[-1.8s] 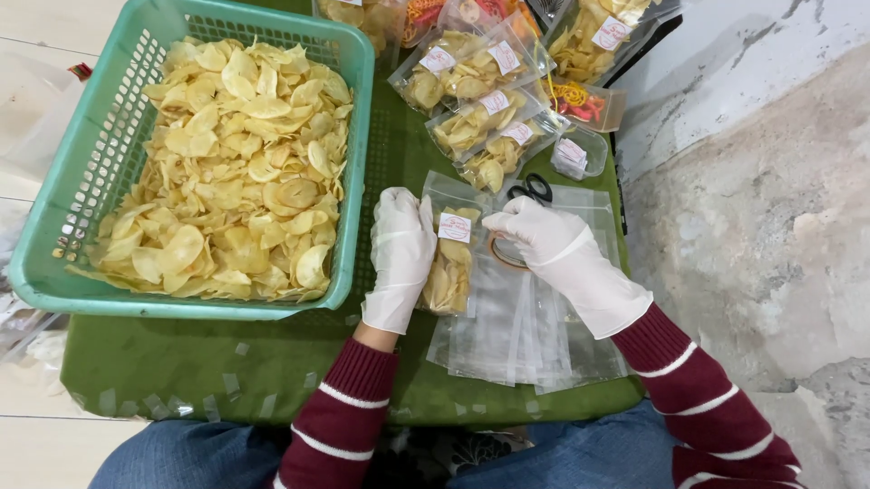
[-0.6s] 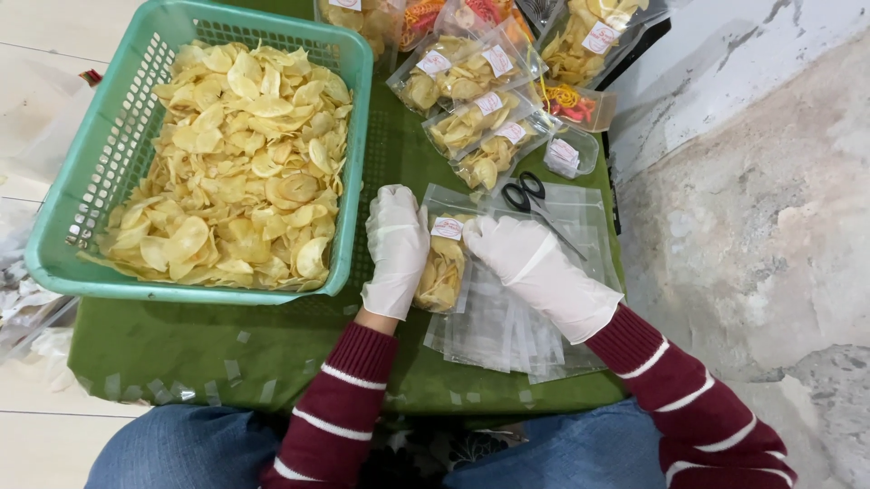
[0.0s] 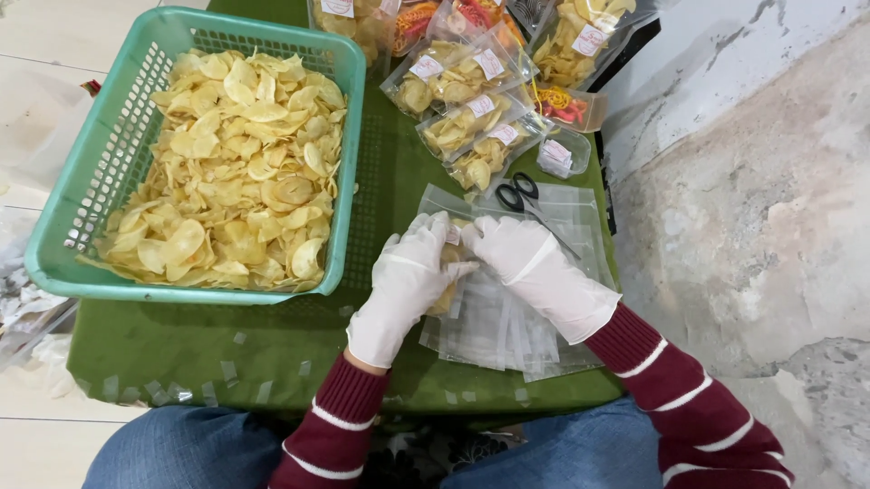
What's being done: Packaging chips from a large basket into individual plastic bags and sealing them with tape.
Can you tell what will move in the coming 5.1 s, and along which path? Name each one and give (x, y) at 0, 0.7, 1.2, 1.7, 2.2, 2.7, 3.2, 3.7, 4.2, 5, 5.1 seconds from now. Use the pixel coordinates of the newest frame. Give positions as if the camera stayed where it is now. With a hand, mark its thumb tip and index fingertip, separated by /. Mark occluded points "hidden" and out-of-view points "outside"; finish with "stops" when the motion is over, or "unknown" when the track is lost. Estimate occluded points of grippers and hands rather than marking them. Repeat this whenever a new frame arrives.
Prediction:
small labeled bag of chips: (446, 253) (429, 231) (429, 228) (429, 225) (426, 224) (426, 223) (425, 223) (427, 223) (425, 224) (426, 210) (416, 207)
roll of clear tape: (487, 244) (483, 221) stops
black-handled scissors: (531, 211) (531, 211) (521, 203) (523, 200) (550, 206) (489, 169) (468, 180) (471, 183) (474, 184) (535, 174) (550, 175)
left hand: (469, 270)/(447, 228) (453, 227)/(436, 193) (455, 227)/(439, 194) (458, 240)/(435, 192) (456, 242)/(429, 192) (456, 241)/(430, 192) (454, 240)/(430, 192) (454, 241)/(432, 192) (451, 241)/(432, 194) (452, 238)/(457, 216) (447, 239)/(447, 196)
right hand: (479, 246)/(475, 234) (476, 216)/(460, 189) (529, 198)/(525, 191) (508, 194)/(516, 179) (537, 183)/(530, 171) (496, 185)/(531, 116) (467, 200)/(487, 155) (469, 185)/(483, 156) (473, 181)/(487, 158) (535, 140)/(549, 128) (544, 140)/(554, 133)

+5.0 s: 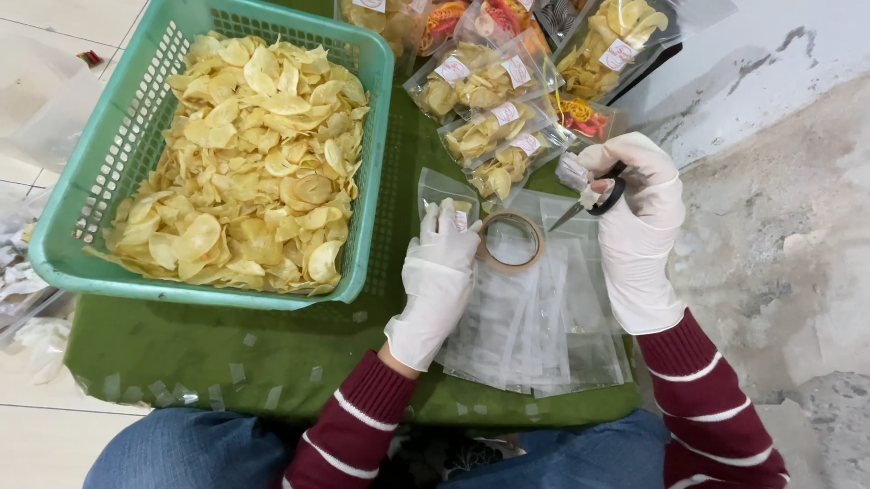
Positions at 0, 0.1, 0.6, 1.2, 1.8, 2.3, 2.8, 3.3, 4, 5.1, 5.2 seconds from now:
small labeled bag of chips: (447, 217) (439, 214) (424, 211) (428, 228) (481, 213) (469, 188) (509, 46) (480, 29) (488, 32) stops
black-handled scissors: (589, 200) (600, 200) (567, 230) (560, 229) stops
clear unlabeled zip bag: hidden hidden hidden hidden hidden hidden hidden hidden (477, 313) (451, 286) (448, 276)
left hand: (471, 248)/(478, 225) (466, 248)/(471, 206) (451, 242)/(459, 214) (457, 223)/(383, 150) (502, 244)/(427, 138) (470, 215)/(422, 175) (456, 215)/(406, 174) (465, 218)/(415, 170) (477, 289)/(458, 228) (466, 263)/(449, 190) (466, 254)/(447, 184)
right hand: (582, 162)/(597, 150) (587, 161)/(599, 155) (561, 221)/(563, 212) (495, 251)/(490, 218) (477, 216)/(493, 193) (457, 263)/(472, 204) (500, 66)/(498, 64) (508, 73)/(533, 33) (477, 207)/(475, 201) (495, 259)/(508, 257) (494, 259)/(505, 257)

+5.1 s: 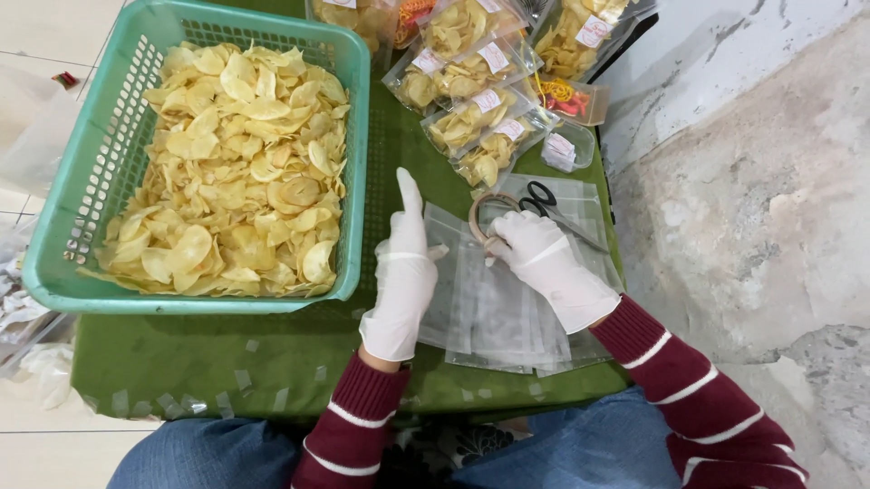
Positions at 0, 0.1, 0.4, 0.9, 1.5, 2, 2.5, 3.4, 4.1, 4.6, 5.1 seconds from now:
clear unlabeled zip bag: (446, 276) (442, 266) (500, 186) (466, 178) (448, 161) (444, 156) (445, 157) (449, 158) (454, 172) (450, 152) (435, 129)
left hand: (459, 252)/(435, 181) (458, 243)/(432, 175) (457, 208)/(437, 151) (459, 193)/(379, 128) (492, 227)/(440, 158) (487, 224)/(447, 159) (483, 224)/(446, 166) (449, 224)/(449, 208) (430, 226)/(422, 257) (440, 214)/(419, 164) (438, 210)/(378, 163)
right hand: (487, 246)/(500, 242) (487, 246)/(498, 243) (547, 166)/(545, 153) (514, 161)/(515, 163) (480, 210)/(466, 188) (470, 210)/(473, 188) (471, 211)/(456, 190) (481, 219)/(469, 216) (501, 207)/(500, 205) (460, 195)/(452, 189) (502, 185)/(475, 164)

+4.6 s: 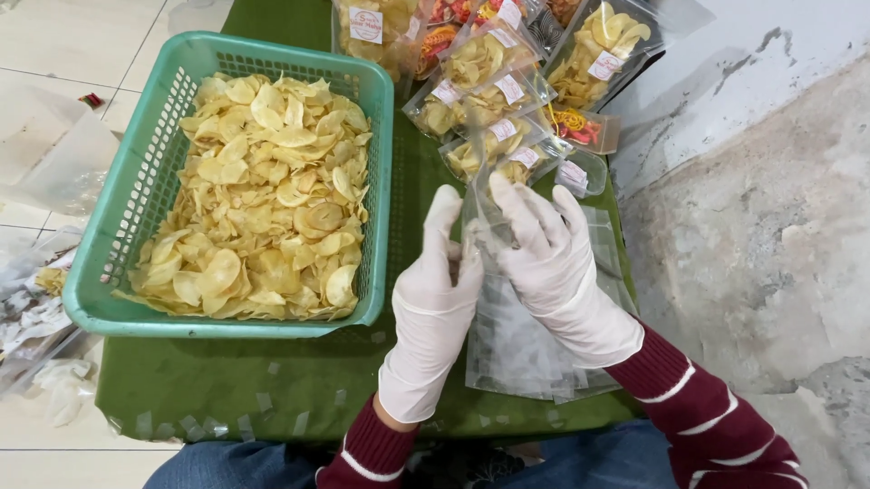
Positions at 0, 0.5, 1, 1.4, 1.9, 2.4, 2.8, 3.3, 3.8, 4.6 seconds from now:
clear unlabeled zip bag: (476, 183) (461, 162) (433, 210) (422, 218) (430, 222) (448, 218) (443, 224) (448, 234) (454, 224) (438, 224)
left hand: (467, 243)/(448, 195) (468, 241)/(405, 192) (480, 239)/(450, 200) (452, 227)/(452, 194) (466, 247)/(466, 194) (488, 260)/(488, 200) (505, 260)/(499, 205) (489, 259)/(492, 216) (480, 271)/(489, 214) (494, 264)/(484, 206)
right hand: (482, 224)/(477, 218) (525, 215)/(500, 195) (488, 236)/(497, 207) (469, 270)/(470, 238) (453, 328)/(476, 251) (447, 320)/(460, 257) (450, 327)/(464, 258) (487, 303)/(469, 243) (540, 239)/(476, 218) (489, 304)/(500, 246)

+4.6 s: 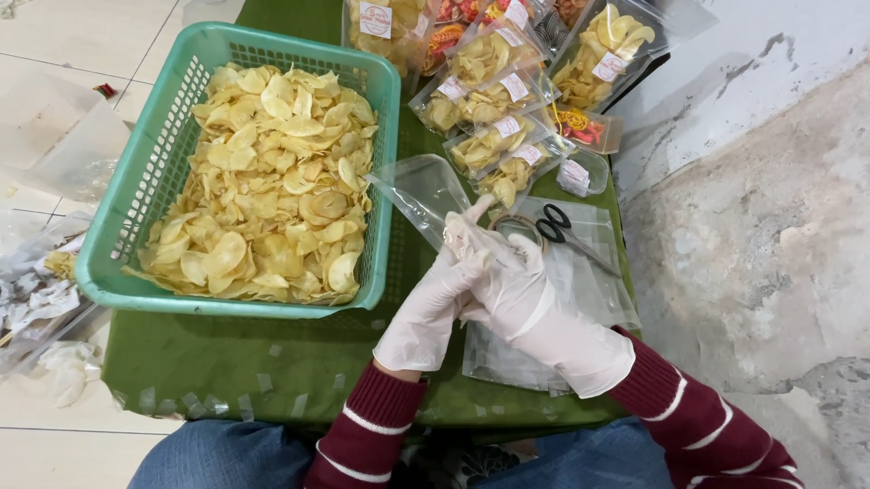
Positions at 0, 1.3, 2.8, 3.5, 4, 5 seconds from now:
clear unlabeled zip bag: (440, 217) (486, 243) (438, 192) (438, 194) stops
handful of yellow chips: hidden hidden (305, 119) (310, 94) (318, 80) (477, 101)
left hand: (494, 254)/(486, 200) (419, 291)/(457, 239) (327, 186)/(326, 118) (333, 118)/(317, 88) (334, 82)/(332, 79) (481, 92)/(486, 64)
right hand: (488, 298)/(501, 243) (477, 305)/(454, 226) (429, 200)/(441, 137) (431, 202)/(441, 141) (434, 192)/(429, 143) (443, 195)/(446, 154)

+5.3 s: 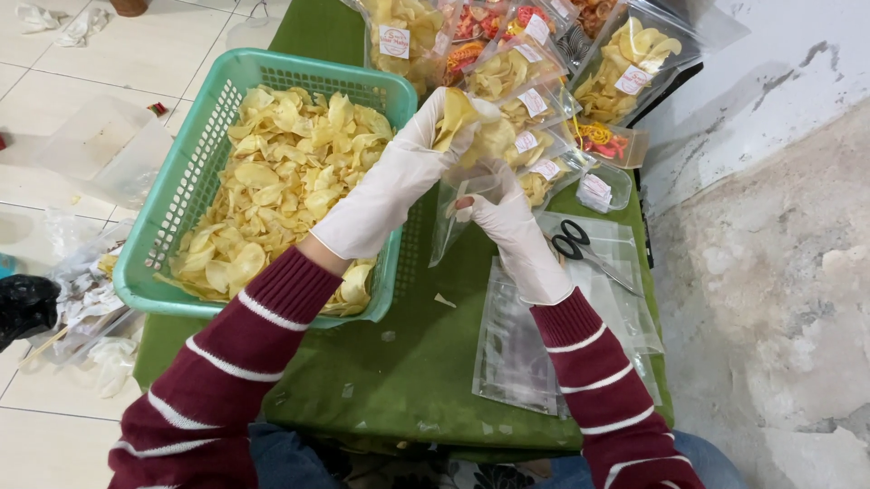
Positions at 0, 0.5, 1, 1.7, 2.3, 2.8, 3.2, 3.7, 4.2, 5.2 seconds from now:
clear unlabeled zip bag: (457, 213) (453, 213) (452, 219) (454, 222) (445, 246) (464, 229) (463, 220) (463, 218) (443, 183) (457, 196)
handful of yellow chips: (470, 128) (464, 149) (459, 191) (462, 203) (465, 211) (468, 218) (457, 218) (459, 221) (458, 213) (457, 196)
left hand: (475, 122)/(486, 117) (476, 168)/(489, 119) (457, 113)/(467, 127) (444, 188)/(459, 180) (460, 218)/(469, 201) (492, 183)/(485, 186) (460, 132)/(472, 142) (455, 157)/(455, 154) (457, 171)/(448, 152) (466, 149)/(481, 113)
right hand: (454, 201)/(466, 159) (444, 203)/(469, 165) (442, 203)/(468, 157) (445, 216)/(465, 167) (446, 215)/(460, 163) (451, 216)/(467, 158) (442, 210)/(456, 159) (442, 210)/(460, 156) (443, 209)/(452, 174) (464, 196)/(478, 153)

